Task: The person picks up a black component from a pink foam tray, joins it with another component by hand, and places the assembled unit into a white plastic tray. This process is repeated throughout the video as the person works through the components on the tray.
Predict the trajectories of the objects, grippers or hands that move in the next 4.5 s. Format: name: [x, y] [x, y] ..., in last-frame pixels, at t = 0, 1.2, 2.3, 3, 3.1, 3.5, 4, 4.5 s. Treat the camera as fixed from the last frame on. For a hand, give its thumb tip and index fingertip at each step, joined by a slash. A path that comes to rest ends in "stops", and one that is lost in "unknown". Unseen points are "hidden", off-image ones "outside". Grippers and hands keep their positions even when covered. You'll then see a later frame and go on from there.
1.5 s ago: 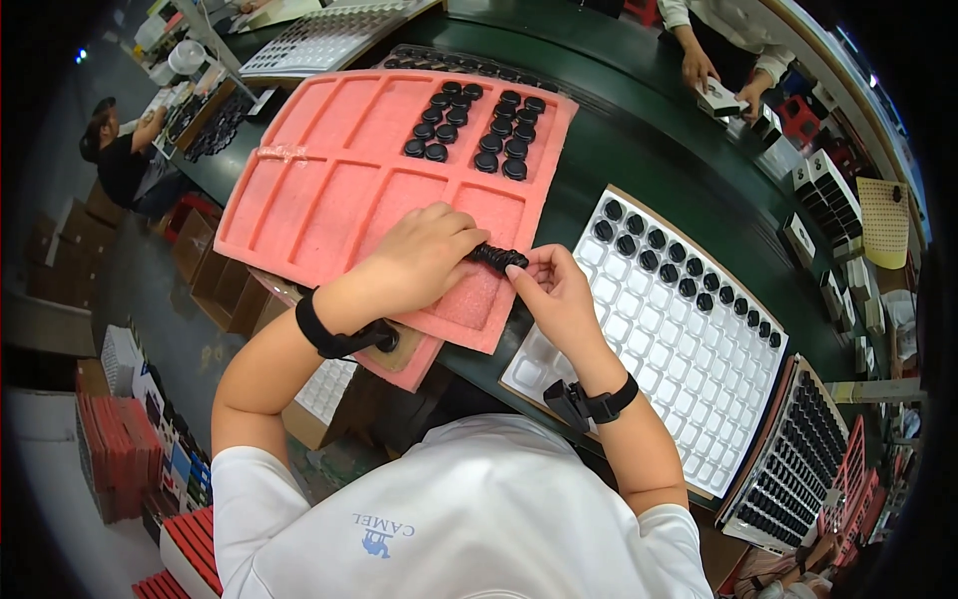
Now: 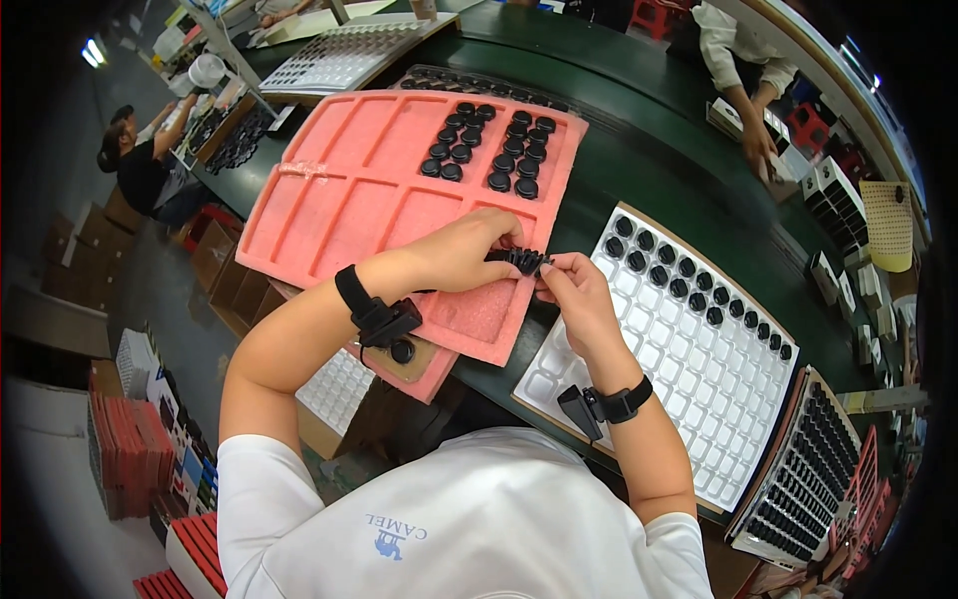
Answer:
stack of black plastic plates: [506, 259] [473, 262] stops
round black cap: [452, 172] [436, 226] [603, 463] [640, 444] [638, 453] [625, 468] [651, 429] [655, 414]
black plastic plate: [543, 262] [625, 382] [637, 476] [695, 466] [686, 478] [662, 493] [685, 430] [679, 409]
left hand: [511, 273]/[516, 246] [429, 238]/[430, 206] [592, 481]/[606, 442] [618, 456]/[633, 421] [616, 462]/[632, 428] [604, 474]/[619, 441] [622, 444]/[640, 410] [629, 434]/[639, 398]
right hand: [544, 266]/[542, 262] [610, 384]/[612, 359] [605, 461]/[614, 444] [678, 447]/[658, 426] [663, 459]/[653, 432] [632, 458]/[635, 435] [666, 422]/[651, 407] [654, 413]/[652, 397]

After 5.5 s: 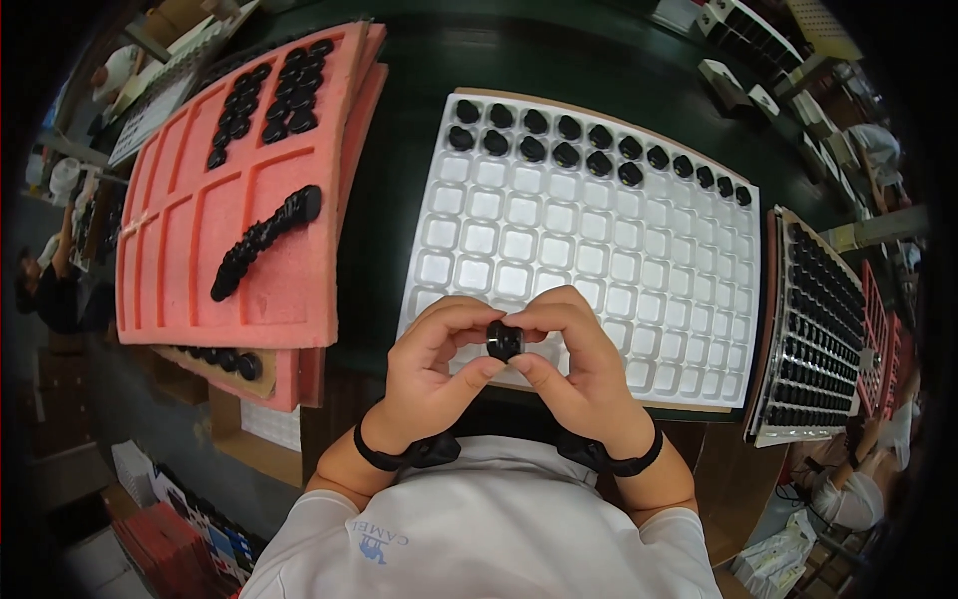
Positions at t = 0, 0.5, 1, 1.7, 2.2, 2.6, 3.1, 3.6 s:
round black cap: [498, 340] [642, 194] [655, 184] stops
black plastic plate: [513, 340] [647, 194] [658, 183] stops
round black cap: [217, 159] [217, 159] [217, 159] [217, 159] [217, 159] [215, 158] [325, 411] [512, 339]
black plastic plate: hidden hidden hidden [329, 201] [331, 196] [395, 215] [484, 375] [528, 337]
left hand: [497, 368]/[493, 314] [488, 324]/[491, 288] [484, 313]/[486, 286] [391, 421]/[386, 389] [203, 164]/[202, 162] [219, 162]/[209, 154] [318, 401]/[322, 371] [503, 364]/[508, 315]
right hand: [515, 360]/[515, 322] [649, 211]/[653, 192] [659, 189]/[667, 177] [365, 213]/[371, 190] [333, 212]/[340, 194] [400, 237]/[400, 208] [490, 393]/[484, 348] [525, 360]/[538, 324]

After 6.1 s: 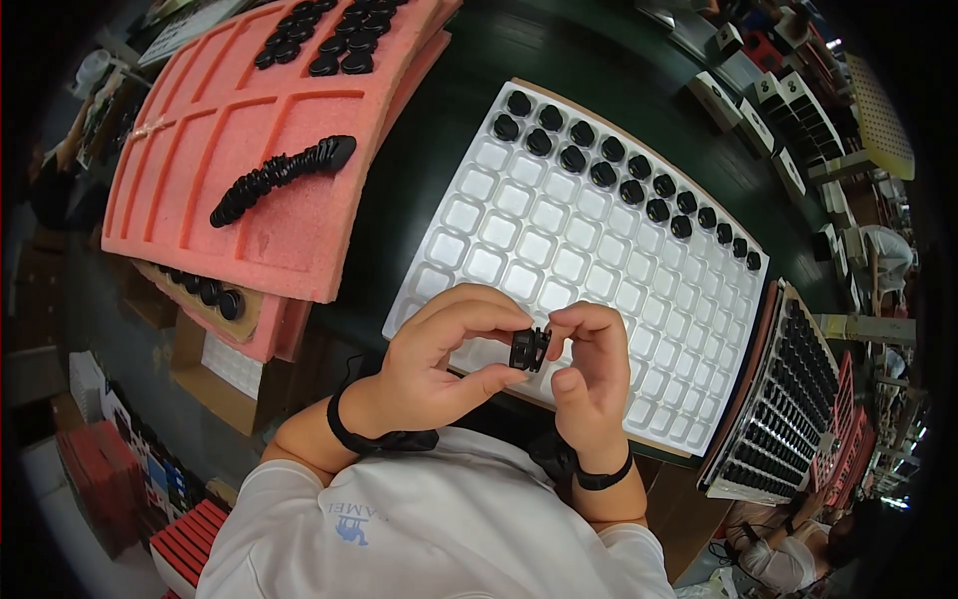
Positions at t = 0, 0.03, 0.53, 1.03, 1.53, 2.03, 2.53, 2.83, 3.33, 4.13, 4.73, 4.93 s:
round black cap: [522, 349] [522, 349] [566, 321] [705, 246] [682, 226] [702, 245] stops
black plastic plate: [540, 349] [541, 349] [575, 322] [710, 246] [683, 226] [702, 245] stops
round black cap: [265, 60] [265, 60] [265, 60] [265, 60] [265, 60] [265, 60] [274, 61] [277, 60] [366, 308] [495, 476] [520, 417] [524, 403]
black plastic plate: hidden hidden hidden hidden hidden [360, 148] [379, 142] [456, 183] [472, 408] [532, 491] [590, 439] [549, 403]
left hand: [519, 385]/[525, 317] [519, 385]/[525, 317] [521, 358]/[531, 302] [502, 344]/[512, 302] [508, 342]/[520, 305] [351, 365]/[363, 325] [266, 61]/[262, 57] [275, 64]/[271, 53] [364, 328]/[369, 287] [497, 481]/[502, 424] [500, 428]/[511, 367] [504, 420]/[515, 368]
right hand: [532, 370]/[549, 324] [529, 370]/[547, 324] [582, 342]/[595, 312] [710, 253]/[719, 241] [668, 233]/[675, 211] [371, 167]/[383, 130] [380, 176]/[382, 135] [458, 223]/[457, 159] [475, 390]/[486, 338] [548, 439]/[532, 421] [594, 403]/[579, 382] [523, 387]/[536, 358]

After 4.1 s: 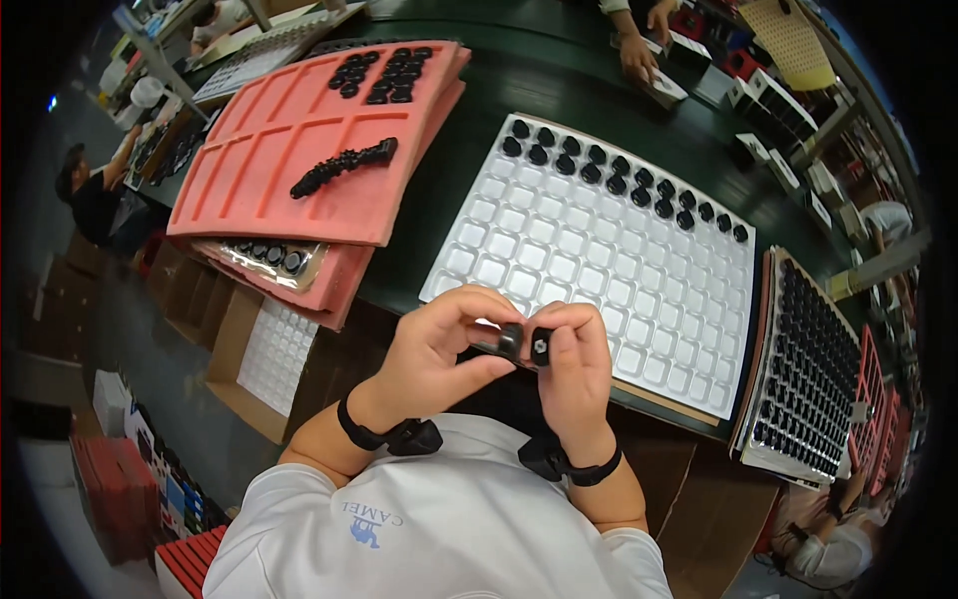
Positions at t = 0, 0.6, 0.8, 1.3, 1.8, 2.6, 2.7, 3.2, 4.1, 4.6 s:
round black cap: [509, 341] [521, 309] [524, 301] [512, 301] [513, 301] [501, 289] [502, 289] [602, 257] [687, 219] [696, 223]
black plastic plate: [540, 346] [582, 316] [541, 290] [526, 295] [527, 296] [516, 289] [516, 289] [610, 256] [690, 217] [696, 223]
left hand: [515, 377]/[515, 318] [516, 339]/[521, 287] [520, 334]/[523, 285] [510, 334]/[510, 281] [508, 332]/[512, 283] [503, 327]/[499, 278] [499, 323]/[500, 276] [513, 310]/[518, 271] [475, 311]/[486, 277] [340, 239]/[345, 206]
right hand: [555, 332]/[541, 320] [592, 307]/[578, 297] [532, 303]/[540, 279] [536, 303]/[529, 283] [535, 302]/[535, 277] [524, 314]/[531, 283] [514, 320]/[524, 290] [614, 282]/[618, 258] [685, 219]/[692, 204] [408, 166]/[415, 140]

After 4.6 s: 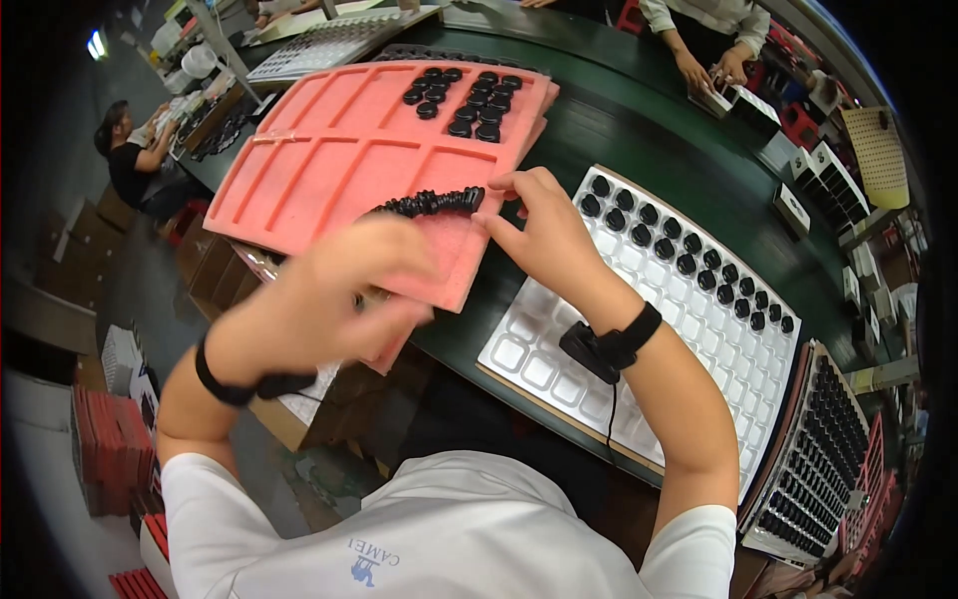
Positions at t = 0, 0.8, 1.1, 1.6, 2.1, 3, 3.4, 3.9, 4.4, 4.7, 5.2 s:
round black cap: [427, 111] [423, 111] [416, 105] [432, 332] [520, 376] [547, 408] [548, 419] [548, 414] [542, 406] [562, 402] [766, 337]
black plastic plate: [479, 198] [480, 208] [486, 207] [502, 206] [566, 382] [563, 407] [580, 416] [568, 408] [557, 406] [576, 405] [770, 337]
left hand: [420, 315]/[429, 278] [424, 107]/[415, 103] [421, 106]/[421, 90] [430, 341]/[443, 304] [517, 396]/[526, 351] [544, 439]/[549, 390] [542, 441]/[549, 396] [541, 439]/[549, 393] [539, 435]/[541, 385] [551, 432]/[557, 379] [538, 383]/[550, 353]
right hand: [488, 218]/[499, 188] [483, 224]/[477, 195] [484, 224]/[484, 196] [502, 225]/[500, 197] [558, 405]/[567, 362] [564, 407]/[564, 384] [569, 414]/[572, 387] [573, 412]/[573, 383] [549, 423]/[560, 390] [570, 422]/[583, 393] [763, 344]/[772, 338]

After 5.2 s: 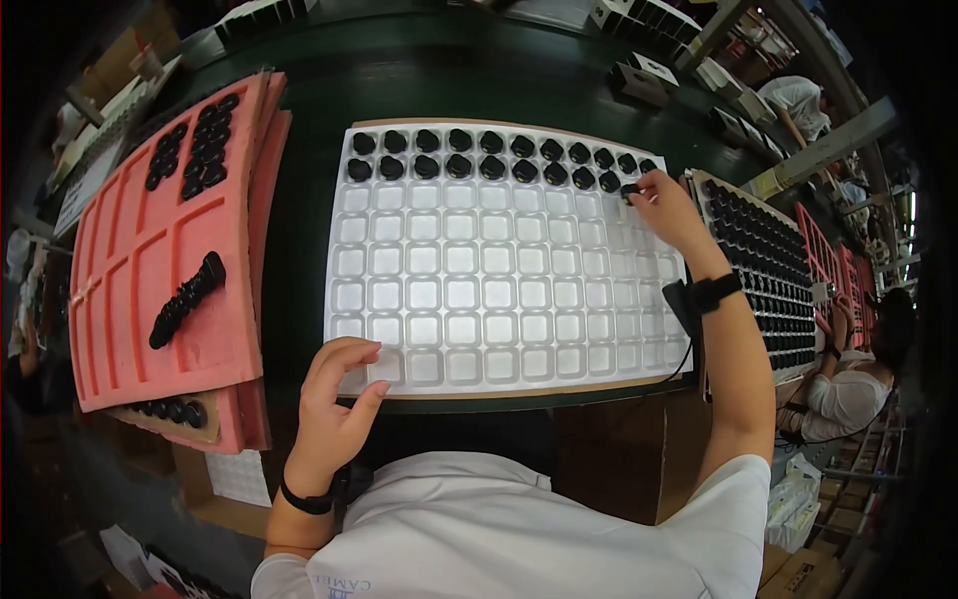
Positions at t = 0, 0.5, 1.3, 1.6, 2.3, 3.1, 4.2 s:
round black cap: [153, 181] [153, 181] [153, 181] [153, 181] [151, 180] [363, 406] [381, 385]
black plastic plate: hidden hidden [231, 252] [238, 261] [306, 361] [376, 399] [392, 381]
left hand: [382, 383]/[374, 349] [369, 391]/[360, 362] [158, 347]/[153, 323] [136, 183]/[136, 187] [152, 176]/[144, 172] [386, 425]/[354, 379] [392, 413]/[364, 369]
right hand: [630, 201]/[637, 189] [632, 180]/[640, 164] [236, 263]/[238, 233] [235, 275]/[238, 252] [321, 379]/[310, 347] [382, 421]/[373, 389] [418, 374]/[404, 356]

